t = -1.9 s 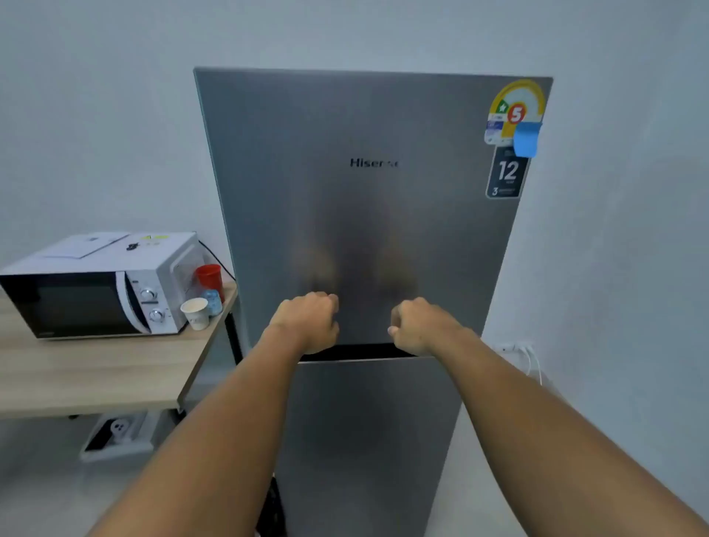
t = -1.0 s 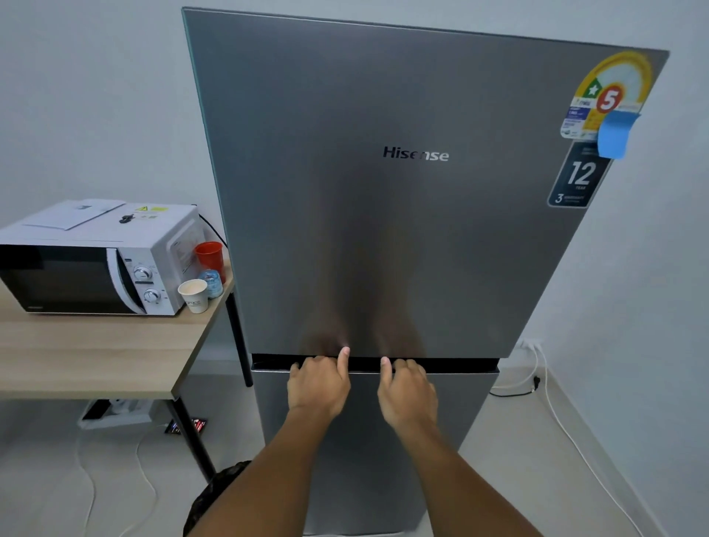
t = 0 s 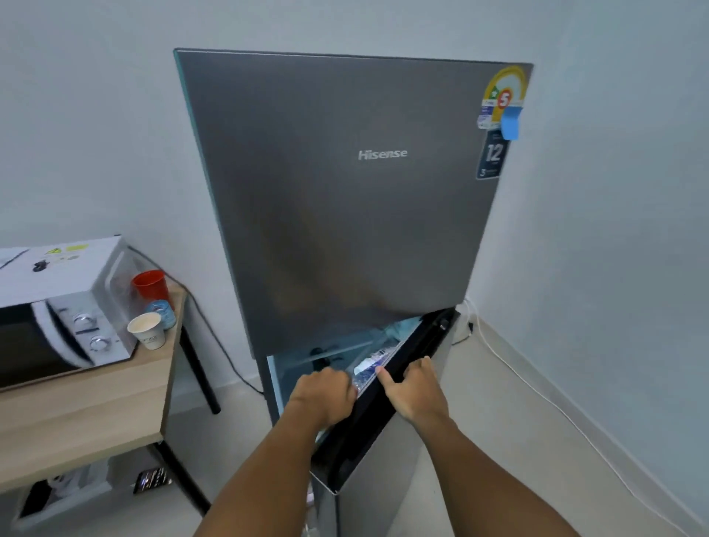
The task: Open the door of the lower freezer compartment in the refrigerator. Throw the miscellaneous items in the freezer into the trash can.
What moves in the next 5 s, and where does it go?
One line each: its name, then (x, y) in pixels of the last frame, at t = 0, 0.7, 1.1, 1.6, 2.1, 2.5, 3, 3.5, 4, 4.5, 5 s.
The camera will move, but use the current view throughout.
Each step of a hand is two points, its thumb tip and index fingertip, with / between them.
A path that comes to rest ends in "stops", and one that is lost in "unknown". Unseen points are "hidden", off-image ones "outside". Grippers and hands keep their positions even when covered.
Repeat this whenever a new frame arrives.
lower refrigerator door: (388, 448) (449, 480) (494, 466) (507, 453) (504, 456) (498, 433) stops
left hand: (354, 383)/(344, 385) (460, 422)/(482, 381) (508, 413)/(535, 375) (536, 401)/(554, 362) (470, 408)/(479, 365) (409, 391)/(409, 378) (356, 449)/(350, 442) (348, 486)/(341, 472) (342, 489)/(335, 476) (326, 459)/(319, 449) (331, 432)/(315, 414)
right hand: (377, 365)/(402, 376) (486, 444)/(501, 443) (573, 435)/(589, 436) (621, 426)/(632, 422) (613, 441)/(628, 426) (499, 404)/(498, 404) (385, 447)/(385, 447) (389, 482)/(388, 481) (386, 469)/(386, 469) (352, 446)/(352, 449) (333, 444)/(335, 449)

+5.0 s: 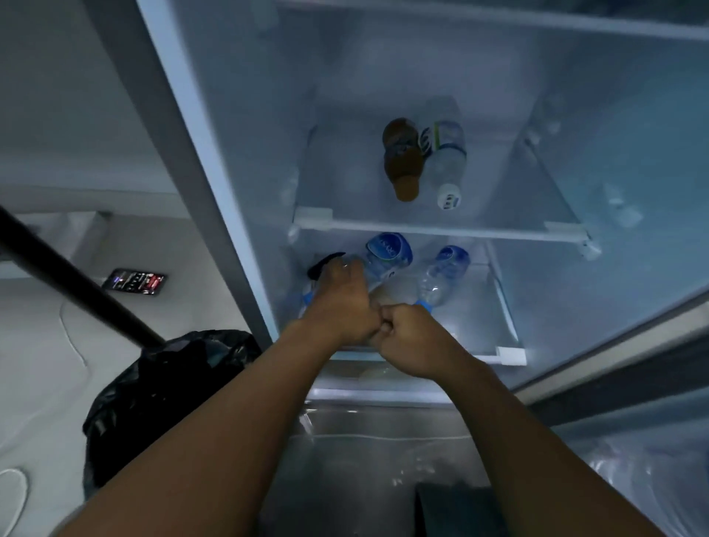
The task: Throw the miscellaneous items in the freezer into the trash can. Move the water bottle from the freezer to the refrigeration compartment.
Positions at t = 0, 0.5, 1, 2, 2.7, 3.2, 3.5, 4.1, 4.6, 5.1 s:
small black item: (323, 265) (323, 265) (338, 259) (334, 324) (185, 370) (203, 362) hidden hidden hidden hidden
larger Crystal water bottle with blue cap: (374, 264) (383, 279) (381, 290) (381, 290) (381, 290) (381, 290) (381, 290) (370, 281) (387, 274) (371, 258)
left hand: (382, 308)/(357, 262) (350, 291)/(345, 288) (364, 265)/(347, 257) (345, 344)/(328, 321) (191, 410)/(190, 399) (198, 387)/(201, 395) (275, 381)/(272, 378) (338, 312)/(315, 311) (359, 293)/(349, 271) (408, 277)/(335, 194)
right hand: (378, 336)/(380, 348) (374, 340)/(380, 334) (376, 351)/(386, 322) (372, 369)/(390, 319) (358, 358)/(380, 329) (348, 372)/(362, 329) (360, 378)/(360, 329) (384, 361)/(386, 332) (386, 325)/(419, 287) (354, 326)/(388, 277)

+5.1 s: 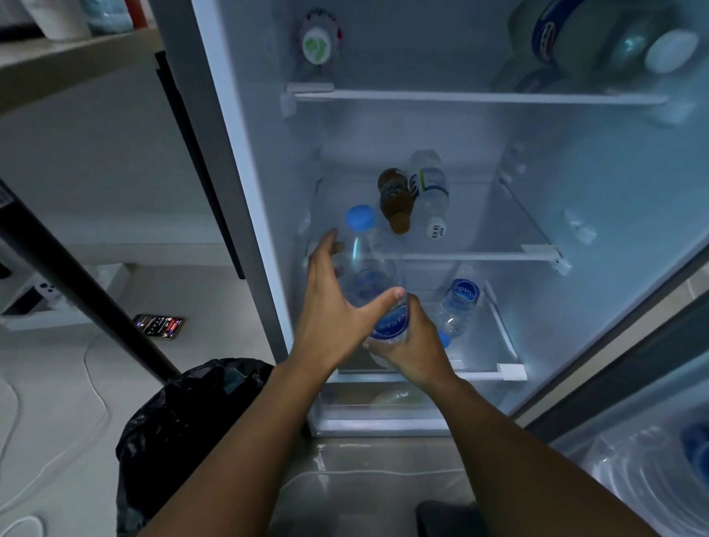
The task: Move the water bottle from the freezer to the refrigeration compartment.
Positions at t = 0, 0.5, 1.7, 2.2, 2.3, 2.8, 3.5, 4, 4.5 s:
larger Crystal water bottle with blue cap: (373, 282) (460, 332) hidden outside outside outside outside outside hidden
water bottle with dark blue cap and picture label: hidden outside hidden hidden hidden outside outside (580, 261) outside
left hand: (403, 290)/(341, 229) (522, 330)/(467, 224) outside outside outside outside unknown
right hand: (362, 344)/(389, 300) (408, 396)/(452, 352) outside outside outside outside outside (662, 403)/outside (617, 21)/(587, 25)

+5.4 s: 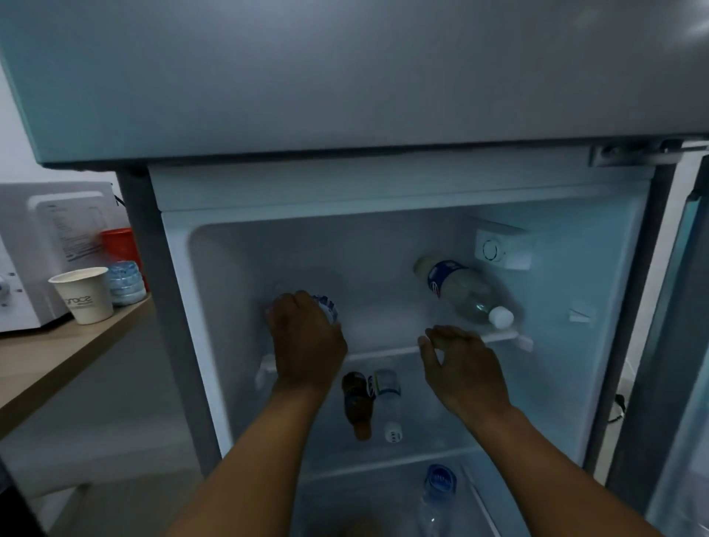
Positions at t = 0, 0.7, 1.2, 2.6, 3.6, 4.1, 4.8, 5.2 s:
small Crystal water bottle with blue cap: (436, 498) (436, 498) (436, 498) (415, 500) outside outside outside outside
left hand: (333, 330)/(310, 314) (341, 336)/(303, 304) (354, 462)/(345, 452) (357, 466)/(333, 436) (358, 470)/(332, 439) (358, 465)/(333, 433) stops
right hand: (424, 340)/(427, 335) (422, 341)/(426, 331) (439, 471)/(435, 440) outside/(395, 522) outside outside outside unknown

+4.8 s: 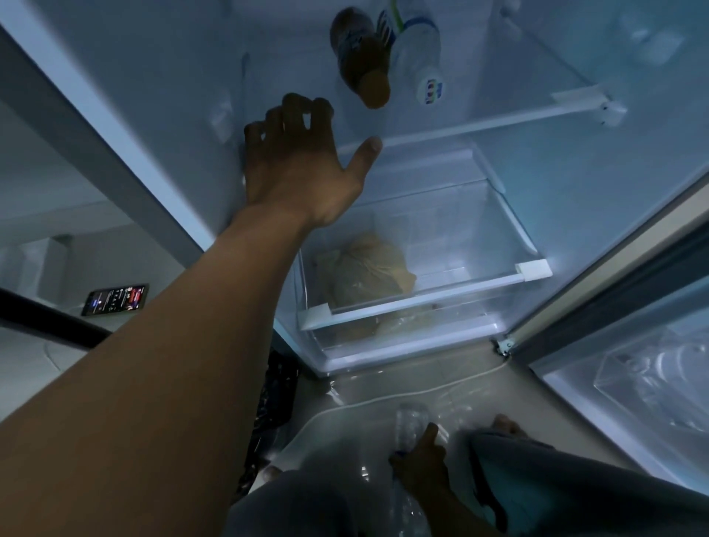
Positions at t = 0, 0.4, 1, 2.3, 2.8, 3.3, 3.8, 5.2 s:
small Crystal water bottle with blue cap: (410, 465) (410, 445) (412, 389) hidden hidden outside outside outside
green-label bottle with white cap: (413, 47) (413, 47) (413, 47) (413, 47) (413, 47) (413, 47) (413, 47) outside
left hand: (371, 139)/(323, 104) (372, 137)/(324, 104) (366, 141)/(323, 97) (368, 179)/(321, 95) (372, 159)/(321, 93) (377, 142)/(320, 88) (362, 134)/(320, 91) (342, 137)/(324, 98)

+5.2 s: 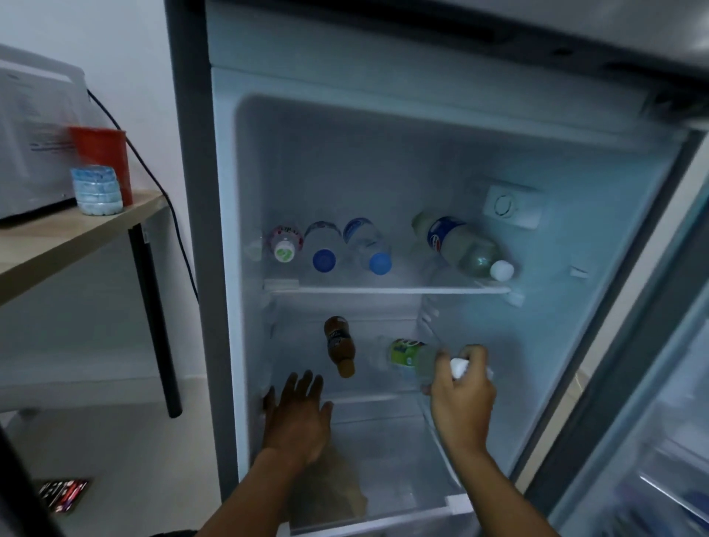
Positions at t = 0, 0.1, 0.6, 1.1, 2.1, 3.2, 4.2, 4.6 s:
green-label bottle with white cap: (419, 358) (433, 362) (499, 325) (503, 283) (408, 242) (422, 242) stops
small brown bottle with orange cap: (340, 344) (340, 344) (340, 344) (340, 344) (340, 344) (422, 333) (394, 239) (390, 231)
left hand: (327, 396)/(320, 369) (327, 396)/(319, 368) (321, 396)/(320, 368) (320, 396)/(320, 368) (337, 386)/(317, 391) (335, 389)/(319, 363) (333, 387)/(318, 400) (334, 388)/(317, 406)
right hand: (441, 350)/(454, 363) (470, 341)/(478, 355) (573, 306)/(569, 324) (585, 268)/(582, 293) (411, 249)/(425, 244) (454, 289)/(453, 298) (405, 263)/(410, 256) (397, 269)/(391, 239)

